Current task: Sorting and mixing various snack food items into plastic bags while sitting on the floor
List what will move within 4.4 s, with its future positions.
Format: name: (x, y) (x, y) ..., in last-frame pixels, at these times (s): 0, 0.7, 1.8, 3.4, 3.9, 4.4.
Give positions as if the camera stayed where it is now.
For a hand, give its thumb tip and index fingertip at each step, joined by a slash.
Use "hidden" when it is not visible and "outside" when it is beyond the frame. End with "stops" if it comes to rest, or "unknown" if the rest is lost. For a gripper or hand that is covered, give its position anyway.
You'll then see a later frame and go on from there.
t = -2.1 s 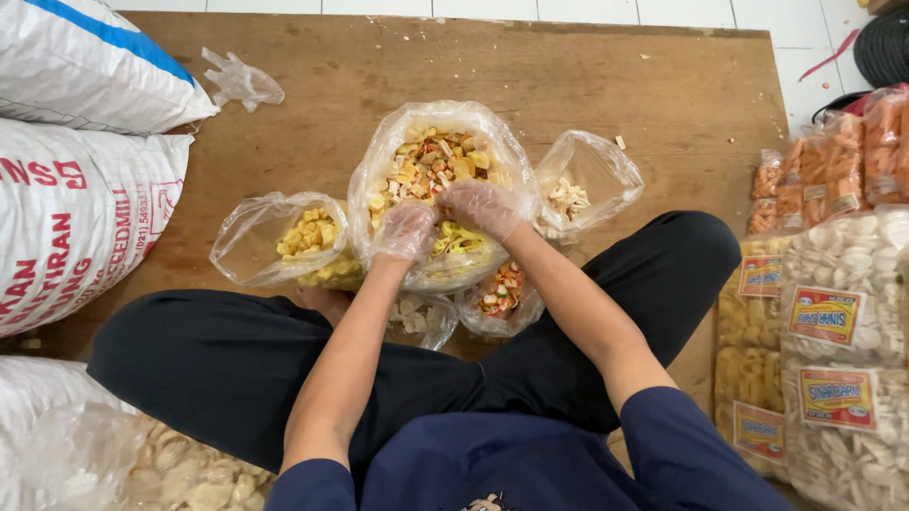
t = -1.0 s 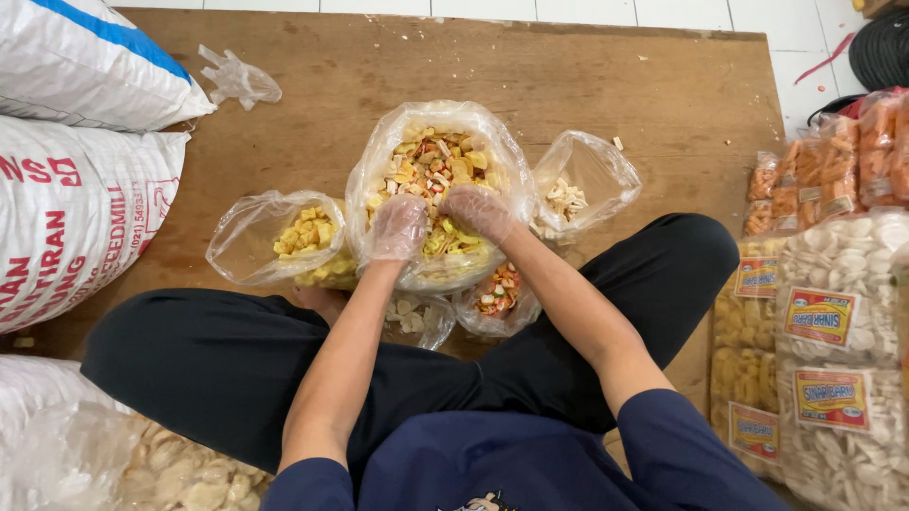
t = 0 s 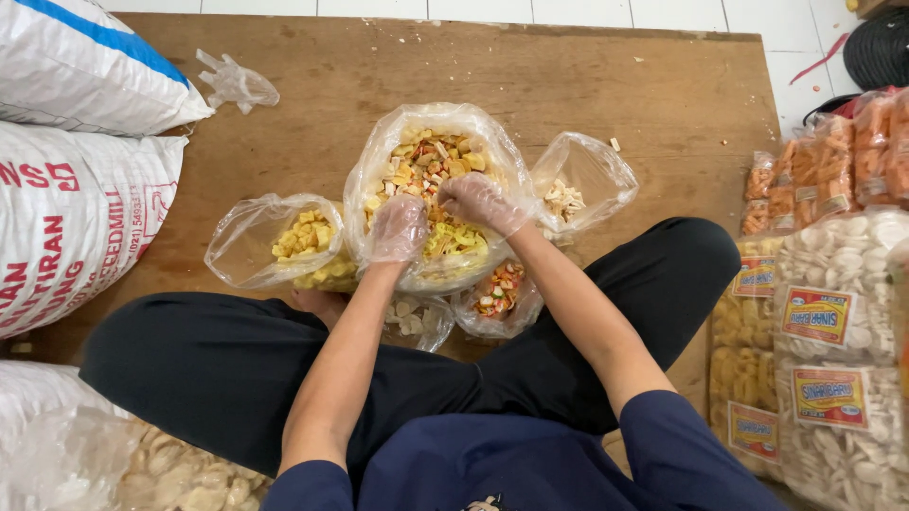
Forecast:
handful of red-edged crackers: hidden (449, 199) (516, 257) hidden hidden hidden
left hand: (417, 224)/(420, 227) (451, 210)/(451, 206) (516, 261)/(514, 262) (459, 243)/(458, 244) (415, 222)/(414, 217) (417, 210)/(414, 210)
right hand: (442, 214)/(441, 209) (453, 206)/(449, 200) (523, 253)/(523, 249) (480, 221)/(475, 212) (472, 179)/(480, 183) (441, 169)/(451, 170)

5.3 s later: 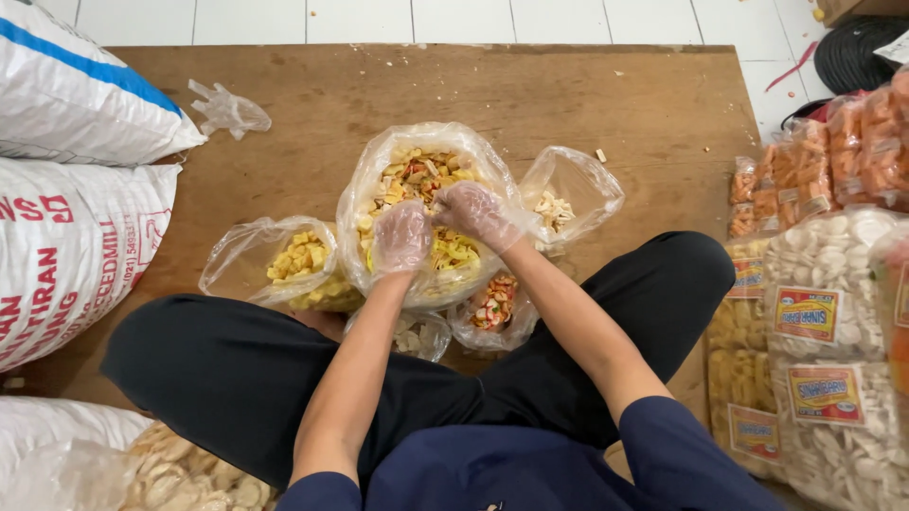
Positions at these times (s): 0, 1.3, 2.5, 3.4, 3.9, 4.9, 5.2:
handful of white crackers: hidden hidden hidden hidden hidden (456, 176) (521, 168)
left hand: (426, 227)/(421, 232) (578, 166)/(573, 179) (415, 217)/(387, 182) (393, 205)/(386, 187) (391, 207)/(386, 202) (451, 183)/(447, 191) (518, 173)/(513, 177)
right hand: (430, 223)/(445, 216) (587, 183)/(592, 168) (417, 203)/(407, 179) (410, 211)/(397, 191) (409, 200)/(414, 193) (461, 177)/(467, 174) (519, 174)/(527, 166)

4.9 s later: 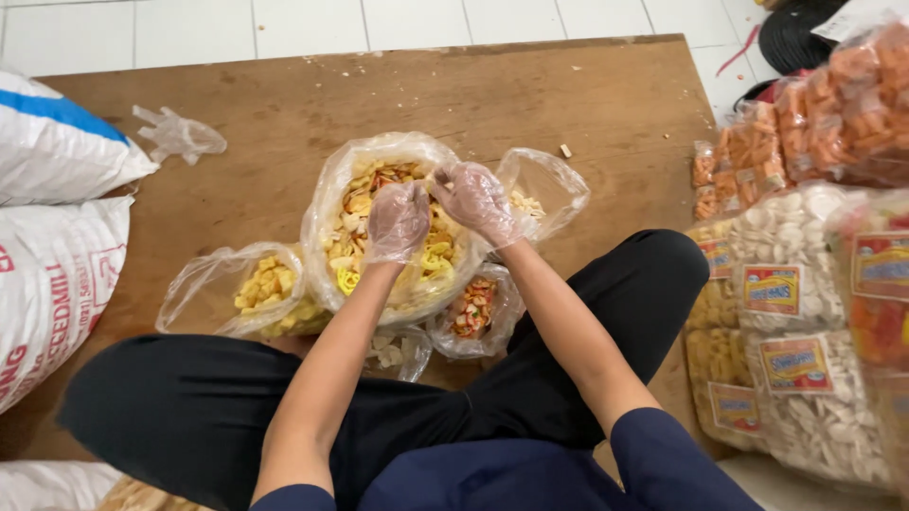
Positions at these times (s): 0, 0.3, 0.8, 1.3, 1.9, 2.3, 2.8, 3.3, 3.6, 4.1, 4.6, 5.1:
handful of white crackers: (428, 185) (492, 171) (545, 168) (557, 164) hidden hidden hidden hidden hidden hidden hidden hidden
left hand: (423, 192)/(419, 200) (489, 177)/(484, 181) (541, 169)/(534, 178) (547, 166)/(539, 177) (458, 164)/(459, 170) (401, 176)/(396, 181) (365, 194)/(357, 199) (371, 203)/(360, 209) (365, 216)/(357, 212) (354, 219)/(353, 213) (361, 215)/(353, 210) (367, 215)/(357, 213)
right hand: (432, 185)/(438, 182) (490, 178)/(498, 169) (544, 173)/(551, 165) (560, 168)/(567, 162) (521, 160)/(529, 159) (439, 177)/(441, 171) (387, 228)/(381, 210) (390, 229)/(368, 201) (389, 226)/(368, 208) (380, 232)/(378, 228) (385, 228)/(392, 219) (409, 231)/(401, 225)

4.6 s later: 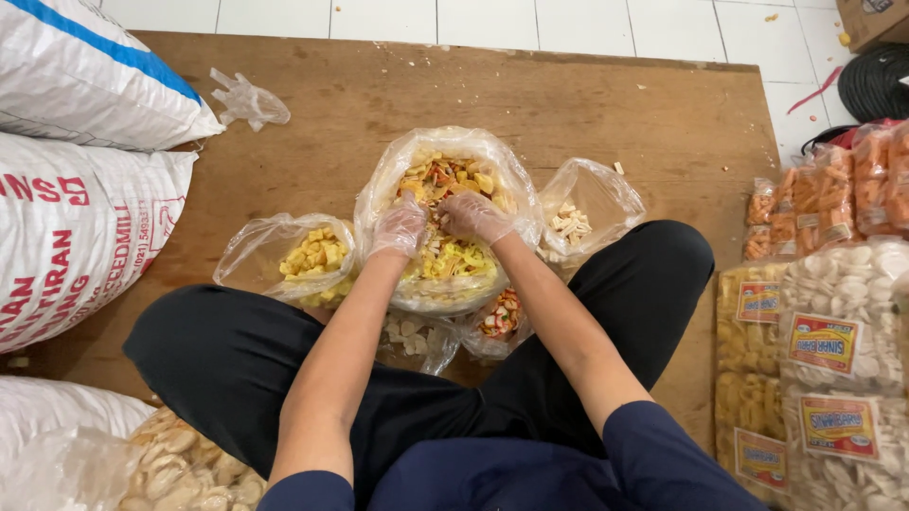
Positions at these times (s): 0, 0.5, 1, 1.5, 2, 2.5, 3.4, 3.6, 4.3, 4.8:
handful of red-edged crackers: hidden hidden hidden (442, 195) (457, 197) (457, 195) (473, 197) (475, 200) (530, 252) (546, 286)
left hand: (420, 206)/(411, 201) (424, 207)/(414, 204) (447, 218)/(445, 208) (439, 205)/(440, 194) (454, 199)/(461, 195) (454, 204)/(456, 199) (467, 207)/(472, 205) (463, 210)/(465, 214) (522, 266)/(521, 262) (547, 294)/(547, 300)
right hand: (438, 223)/(445, 214) (461, 229)/(453, 221) (457, 211)/(440, 201) (449, 199)/(444, 192) (454, 188)/(443, 182) (455, 199)/(444, 184) (479, 195)/(468, 181) (483, 193)/(474, 180) (530, 250)/(526, 240) (549, 284)/(552, 274)

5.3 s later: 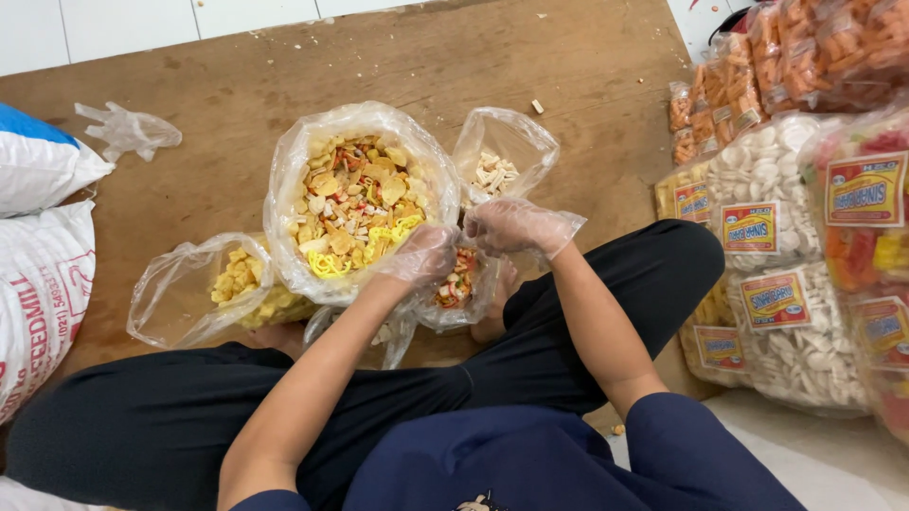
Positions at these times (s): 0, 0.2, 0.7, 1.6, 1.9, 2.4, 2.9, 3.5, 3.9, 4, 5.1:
left hand: (454, 252)/(459, 261) (440, 248)/(444, 247) (371, 197)/(366, 196) (334, 210)/(342, 218) (334, 214)/(341, 224) (341, 215)/(345, 225) (339, 219)/(345, 227) (347, 226)/(352, 229) (356, 221)/(354, 224) (353, 218)/(352, 221) (344, 181)/(347, 175)
right hand: (480, 243)/(474, 240) (465, 232)/(460, 226) (391, 205)/(381, 197) (377, 201)/(378, 202) (377, 198)/(377, 200) (371, 194)/(363, 189) (356, 183)/(357, 186) (372, 183)/(372, 182) (373, 185)/(374, 185) (372, 184)/(373, 185) (349, 179)/(346, 183)

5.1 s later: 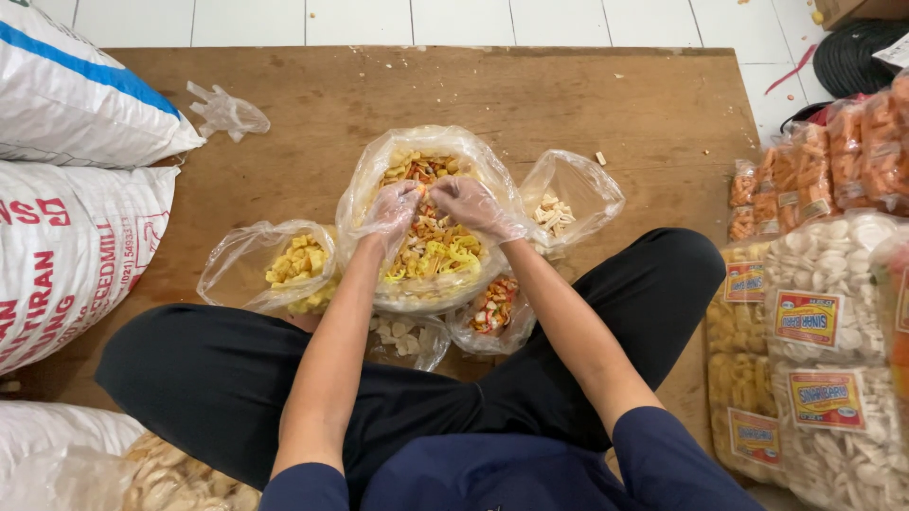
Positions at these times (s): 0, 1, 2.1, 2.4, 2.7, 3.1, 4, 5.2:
handful of red-edged crackers: (422, 190) (426, 195) (412, 200) (429, 197) (464, 225) (520, 272) (524, 286) hidden
left hand: (423, 195)/(425, 191) (427, 192)/(433, 191) (413, 203)/(418, 210) (427, 199)/(432, 204) (456, 239)/(457, 241) (518, 283)/(516, 290) (526, 289)/(516, 292) (392, 214)/(388, 204)
right hand: (434, 195)/(429, 198) (431, 195)/(436, 206) (439, 197)/(439, 193) (443, 201)/(440, 193) (463, 220)/(463, 215) (518, 264)/(524, 260) (525, 272)/(527, 267) (421, 218)/(406, 199)

